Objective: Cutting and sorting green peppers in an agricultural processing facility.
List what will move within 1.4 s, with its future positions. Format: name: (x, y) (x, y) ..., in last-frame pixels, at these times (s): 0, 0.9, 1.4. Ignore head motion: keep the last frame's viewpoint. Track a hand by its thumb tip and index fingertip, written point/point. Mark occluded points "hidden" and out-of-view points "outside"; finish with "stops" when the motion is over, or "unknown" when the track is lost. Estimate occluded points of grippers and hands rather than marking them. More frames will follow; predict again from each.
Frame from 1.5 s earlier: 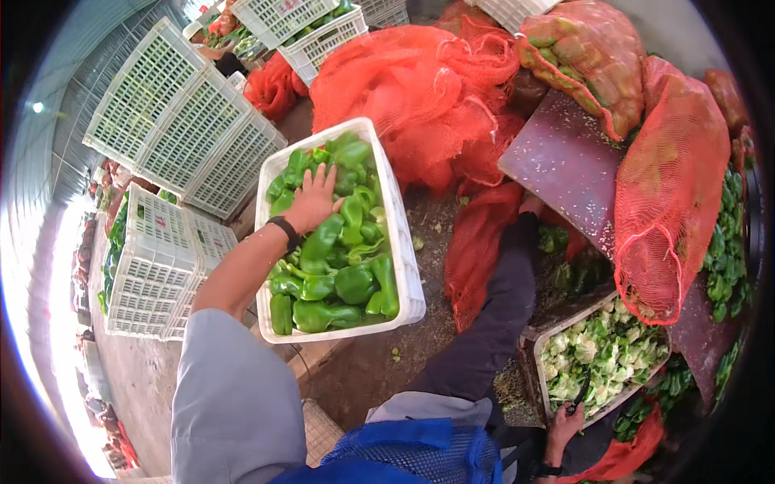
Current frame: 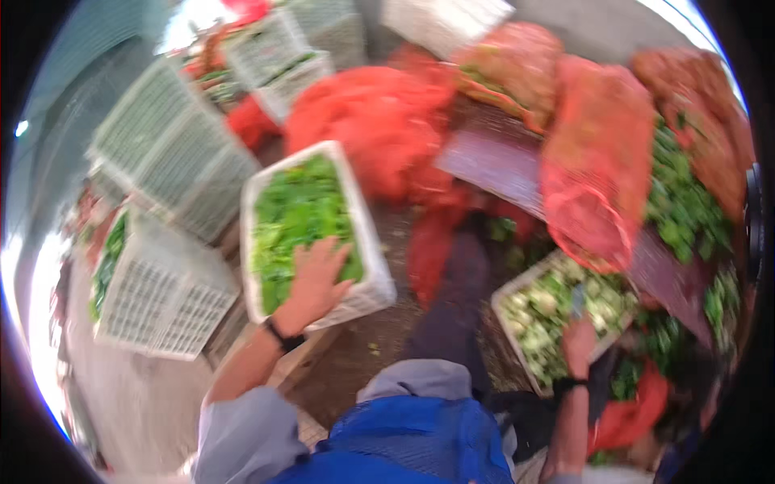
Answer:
left hand: (351, 285)/(348, 246) (347, 286)/(344, 250) (357, 267)/(351, 240)
right hand: (569, 327)/(577, 319) (506, 383)/(513, 381) (506, 341)/(517, 340)

